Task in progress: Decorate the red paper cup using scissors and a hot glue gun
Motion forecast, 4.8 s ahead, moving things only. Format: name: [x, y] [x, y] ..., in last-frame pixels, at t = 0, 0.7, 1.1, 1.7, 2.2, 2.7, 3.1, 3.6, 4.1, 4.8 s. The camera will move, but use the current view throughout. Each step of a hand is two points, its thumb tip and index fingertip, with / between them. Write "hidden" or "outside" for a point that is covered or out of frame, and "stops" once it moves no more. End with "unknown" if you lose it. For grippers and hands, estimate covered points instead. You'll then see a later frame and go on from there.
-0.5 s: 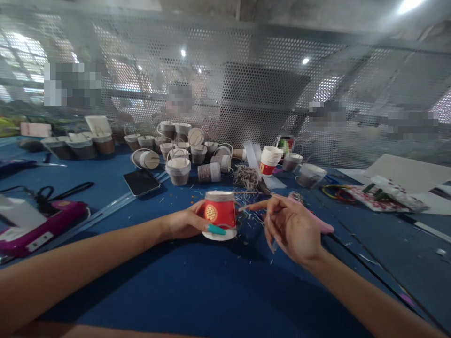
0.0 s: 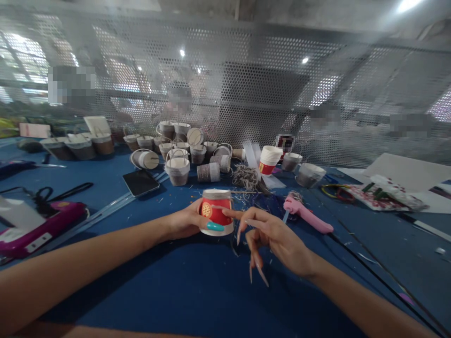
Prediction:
red paper cup with gold emblem: [216, 212] [222, 215] [223, 216] [222, 214] [220, 211] [215, 202] [215, 203] [215, 205] stops
pink hot glue gun: [303, 212] [303, 212] [303, 212] [303, 212] [303, 212] [294, 205] [294, 175] [279, 199] [272, 206] [275, 205]
left hand: [213, 228]/[229, 203] [222, 229]/[231, 207] [224, 231]/[232, 209] [223, 229]/[232, 207] [221, 221]/[229, 205] [210, 209]/[225, 199] [207, 210]/[224, 199] [213, 215]/[226, 201] [215, 220]/[229, 203] [215, 222]/[228, 205]
right hand: [253, 220]/[248, 233] [251, 219]/[249, 205] [247, 217]/[248, 209] [268, 196]/[274, 192] [290, 183]/[287, 188] [293, 218]/[300, 209] [289, 189]/[293, 187] [263, 207]/[272, 228] [253, 216]/[264, 230] [261, 218]/[270, 228]

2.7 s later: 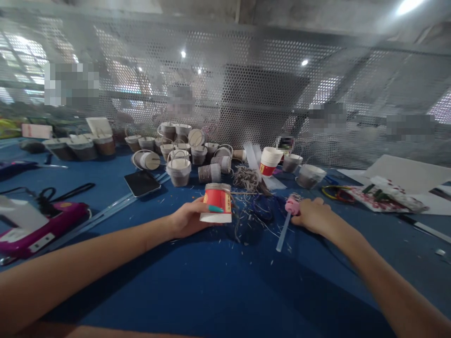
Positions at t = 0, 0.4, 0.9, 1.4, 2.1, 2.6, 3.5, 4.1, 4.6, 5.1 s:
red paper cup with gold emblem: [217, 203] [216, 203] [217, 206] [219, 209] stops
pink hot glue gun: [295, 207] [296, 177] [281, 201] [274, 207] [277, 206] [287, 205] [296, 204] [303, 214] stops
left hand: [212, 210]/[226, 200] [208, 211]/[225, 200] [215, 216]/[228, 202] [217, 221]/[230, 204] [217, 223]/[230, 206] [216, 220]/[229, 204] [214, 217]/[230, 203] [215, 219]/[232, 205] [218, 226]/[233, 204] [212, 216]/[231, 203]
right hand: [293, 220]/[301, 210] [290, 190]/[294, 189] [264, 209]/[273, 229] [255, 217]/[265, 230] [262, 219]/[271, 229] unknown

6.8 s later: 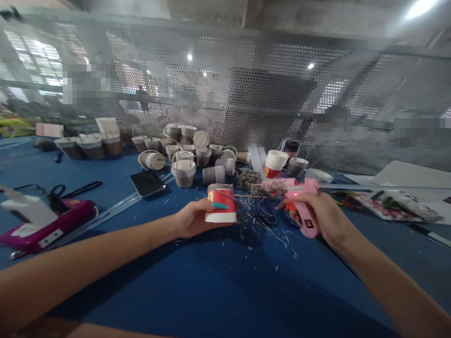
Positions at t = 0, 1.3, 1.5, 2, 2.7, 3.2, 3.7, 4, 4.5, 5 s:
red paper cup with gold emblem: [221, 204] [227, 212] [226, 212] [225, 211] [224, 210] [222, 211] [224, 208] [225, 207] [227, 211] [228, 212]
pink hot glue gun: [297, 195] [283, 210] [283, 209] [286, 209] [286, 208] [285, 208] [301, 196] [297, 213] [310, 222] [310, 222]
left hand: [216, 208]/[231, 199] [227, 218]/[236, 208] [225, 218]/[236, 207] [221, 223]/[234, 208] [219, 222]/[234, 207] [216, 223]/[234, 209] [221, 217]/[233, 204] [222, 212]/[232, 203] [219, 215]/[234, 205] [225, 218]/[236, 202]
right hand: [292, 197]/[292, 209] [262, 217]/[271, 241] [262, 217]/[274, 241] [264, 216]/[279, 242] [264, 215]/[281, 243] [263, 216]/[280, 239] [288, 204]/[307, 202] [288, 218]/[290, 195] [266, 263]/[249, 237] [269, 252]/[259, 226]

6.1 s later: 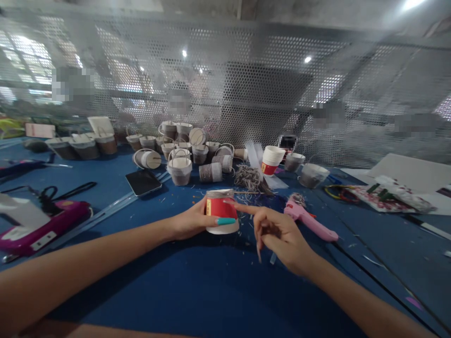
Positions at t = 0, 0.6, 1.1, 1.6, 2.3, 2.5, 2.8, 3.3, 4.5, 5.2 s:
red paper cup with gold emblem: [222, 211] [223, 214] [222, 214] [220, 214] [217, 204] [219, 201] [219, 203] [222, 207] stops
pink hot glue gun: [304, 216] [304, 216] [304, 216] [304, 216] [295, 210] [293, 209] [295, 190] [280, 207] stops
left hand: [227, 221]/[233, 204] [216, 227]/[235, 206] [213, 222]/[235, 205] [216, 223]/[234, 206] [214, 212]/[228, 201] [215, 208]/[230, 199] [214, 211]/[230, 201] [221, 216]/[231, 201] [221, 218]/[231, 201] [217, 221]/[231, 202]
right hand: [265, 242]/[261, 239] [267, 247]/[264, 231] [275, 233]/[275, 226] [266, 253]/[259, 234] [294, 216]/[304, 208] [293, 224]/[303, 214] [294, 198]/[302, 196] [269, 212]/[264, 228] [262, 216]/[268, 235] [264, 215]/[273, 236]

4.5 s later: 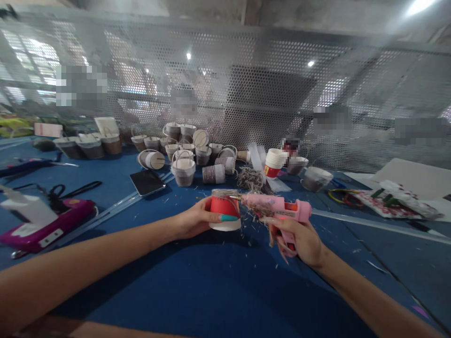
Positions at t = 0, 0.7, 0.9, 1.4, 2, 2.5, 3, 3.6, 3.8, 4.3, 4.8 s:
pink hot glue gun: [281, 210] [284, 210] [285, 210] [287, 208] [291, 195] [307, 219] stops
strand of jute twine: [238, 197] [239, 195] [239, 195] [240, 194] [245, 195] stops
left hand: [225, 220]/[234, 203] [221, 222]/[234, 204] [219, 222]/[233, 205] [218, 221]/[232, 201] [217, 212]/[230, 202] [217, 201]/[230, 202] [230, 229]/[231, 202] [230, 233]/[234, 202] [228, 231]/[236, 202] [227, 231]/[238, 205] [222, 232]/[236, 208]
right hand: [266, 219]/[272, 238] [268, 218]/[277, 239] [269, 218]/[278, 238] [271, 215]/[281, 235] [282, 203]/[285, 212] [269, 229]/[266, 197] [259, 261]/[242, 228] [263, 236]/[261, 223] [266, 230]/[266, 222] [262, 239]/[261, 229] [269, 229]/[268, 223]

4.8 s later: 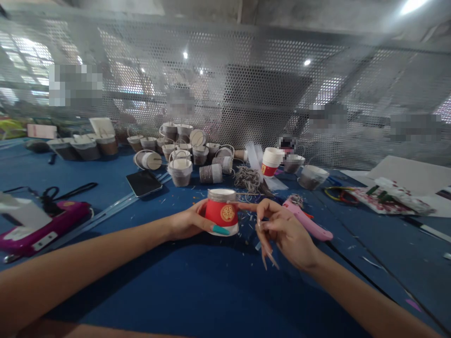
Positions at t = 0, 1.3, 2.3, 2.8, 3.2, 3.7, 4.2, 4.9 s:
red paper cup with gold emblem: [222, 212] [220, 207] [220, 201] [225, 207] [225, 208] [224, 205] [217, 197] [221, 205]
pink hot glue gun: [302, 216] [302, 216] [294, 193] [279, 203] [277, 202] [281, 200] [285, 198] [296, 222]
left hand: [218, 231]/[233, 207] [215, 219]/[229, 203] [211, 203]/[231, 206] [218, 217]/[233, 209] [221, 219]/[234, 206] [218, 216]/[232, 207] [225, 213]/[222, 194] [228, 225]/[226, 198]
right hand: [264, 227]/[263, 221] [280, 202]/[280, 203] [288, 199]/[284, 210] [273, 211]/[266, 221] [273, 213]/[270, 221] [277, 212]/[274, 216] [283, 205]/[290, 203] [259, 242]/[246, 220]

